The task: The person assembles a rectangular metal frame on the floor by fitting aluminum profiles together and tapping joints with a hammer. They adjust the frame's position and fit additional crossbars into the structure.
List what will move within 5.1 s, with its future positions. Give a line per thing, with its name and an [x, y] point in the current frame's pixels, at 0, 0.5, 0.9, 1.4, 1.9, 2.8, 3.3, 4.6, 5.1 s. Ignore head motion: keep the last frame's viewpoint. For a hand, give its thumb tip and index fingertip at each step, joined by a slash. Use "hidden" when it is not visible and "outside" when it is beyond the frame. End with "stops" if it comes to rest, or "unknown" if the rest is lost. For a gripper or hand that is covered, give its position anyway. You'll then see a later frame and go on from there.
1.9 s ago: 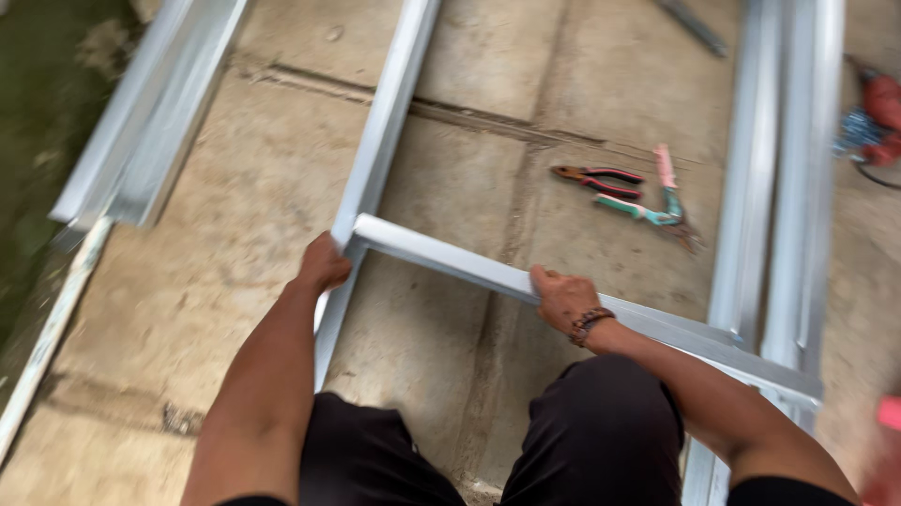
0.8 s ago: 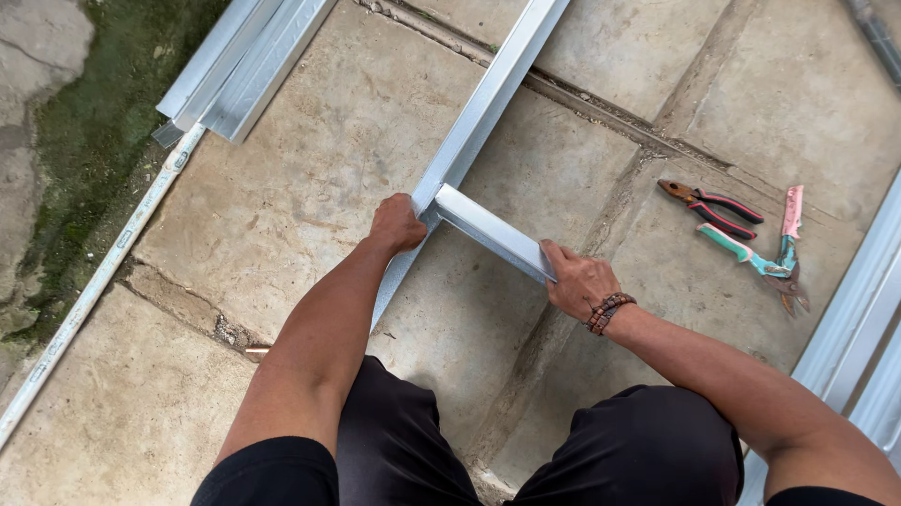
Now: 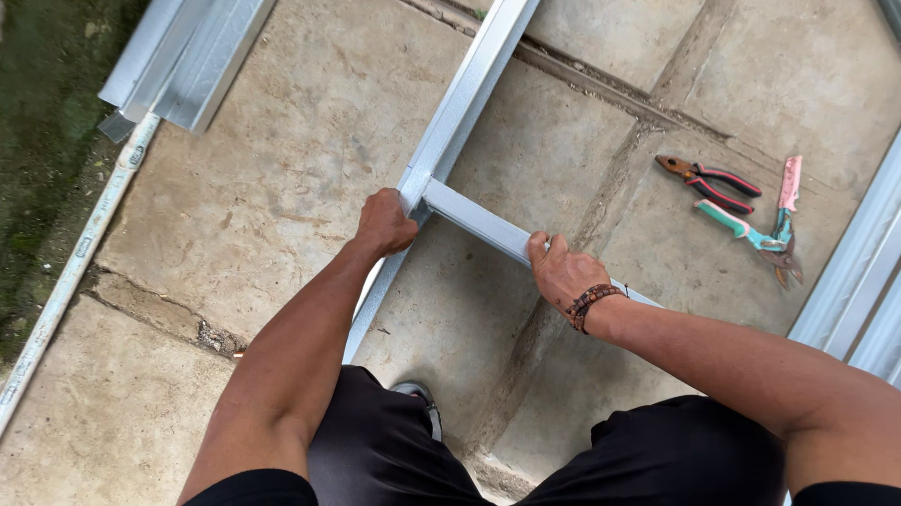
short metal crossbar: [631, 295] [630, 297] [626, 293] [634, 303] [633, 296] [627, 295] [612, 293] [584, 265] [590, 272]
left hand: [405, 223]/[399, 210] [416, 230]/[391, 197] [413, 228]/[396, 203] [402, 220]/[390, 204] [403, 220]/[390, 205] [415, 234]/[395, 201] [399, 238]/[393, 187] [388, 223]/[405, 194] [413, 222]/[401, 181]
right hand: [550, 266]/[547, 233] [523, 276]/[534, 216] [469, 225]/[501, 223] [462, 226]/[496, 225] [458, 223]/[491, 221] [456, 226]/[481, 216] [523, 262]/[534, 235] [525, 241]/[529, 226] [511, 243]/[521, 228]

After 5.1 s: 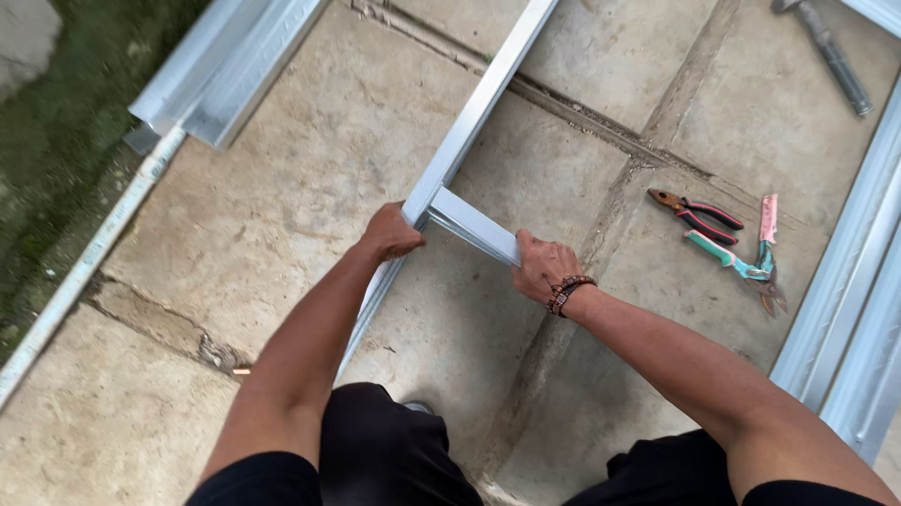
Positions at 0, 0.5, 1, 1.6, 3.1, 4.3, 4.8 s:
short metal crossbar: [591, 292] [622, 324] [629, 316] [562, 296] [624, 325] [598, 310] [592, 311]
long metal channel rail: [474, 110] [498, 108] [524, 108] [558, 111] [670, 167] stops
long metal channel rail: [876, 358] [876, 358] [876, 358] [876, 358] outside outside outside
left hand: [424, 239]/[413, 202] [451, 223]/[413, 190] [448, 217]/[396, 210] [450, 215]/[395, 144] [693, 365]/[714, 359] [718, 395]/[736, 379] [724, 391]/[730, 384]
right hand: [516, 264]/[526, 249] [611, 353]/[615, 302] [628, 331]/[633, 303] [801, 368]/[816, 354] outside [741, 500]/[769, 498] [764, 489]/[786, 484]

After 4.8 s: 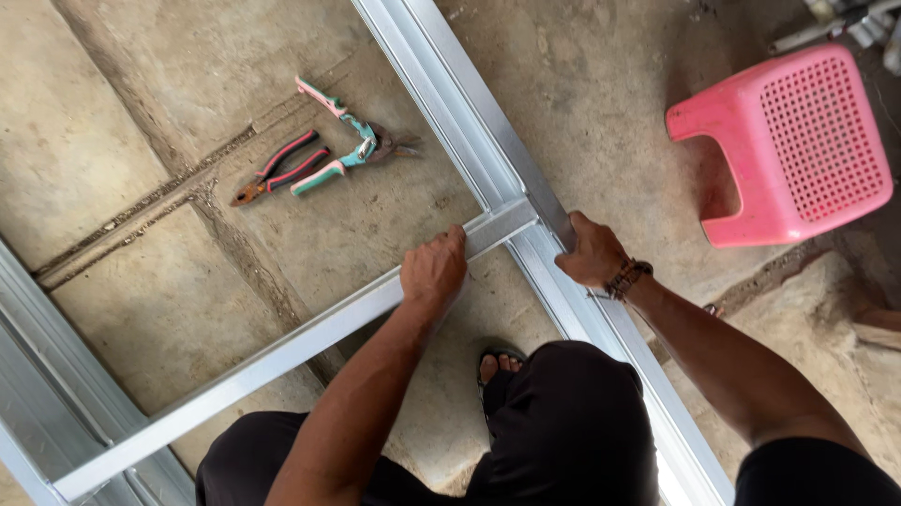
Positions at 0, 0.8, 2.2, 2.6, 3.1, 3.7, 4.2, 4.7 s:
short metal crossbar: [317, 335] [317, 333] [303, 341] [289, 351] stops
long metal channel rail: [21, 401] [21, 401] [21, 401] outside outside outside outside outside
long metal channel rail: [476, 112] [484, 116] [460, 102] [460, 89] [462, 78] [465, 78] [478, 95] [486, 96]
left hand: [451, 254]/[453, 241] [457, 247]/[454, 248] [457, 261]/[429, 218] [70, 430]/[52, 483] [72, 443]/[100, 478] [58, 458]/[80, 468] [101, 432]/[110, 485] [20, 465]/[101, 472]
right hand: [563, 259]/[574, 232] [567, 261]/[576, 242] [524, 180]/[494, 157] [494, 108]/[469, 124] [471, 144]/[472, 113] [490, 93]/[476, 121] [508, 101]/[476, 121] [532, 115]/[506, 154]

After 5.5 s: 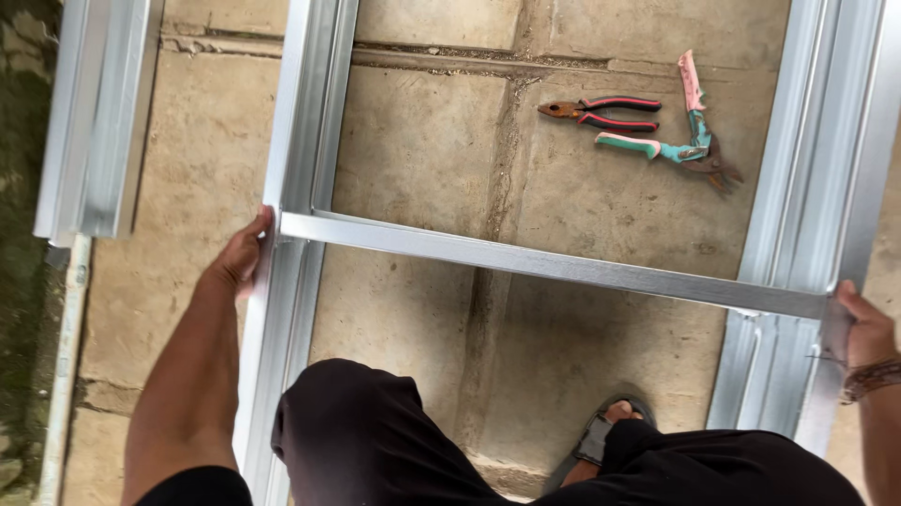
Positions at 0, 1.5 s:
left hand: [271, 192]/[292, 215] [321, 200]/[303, 215]

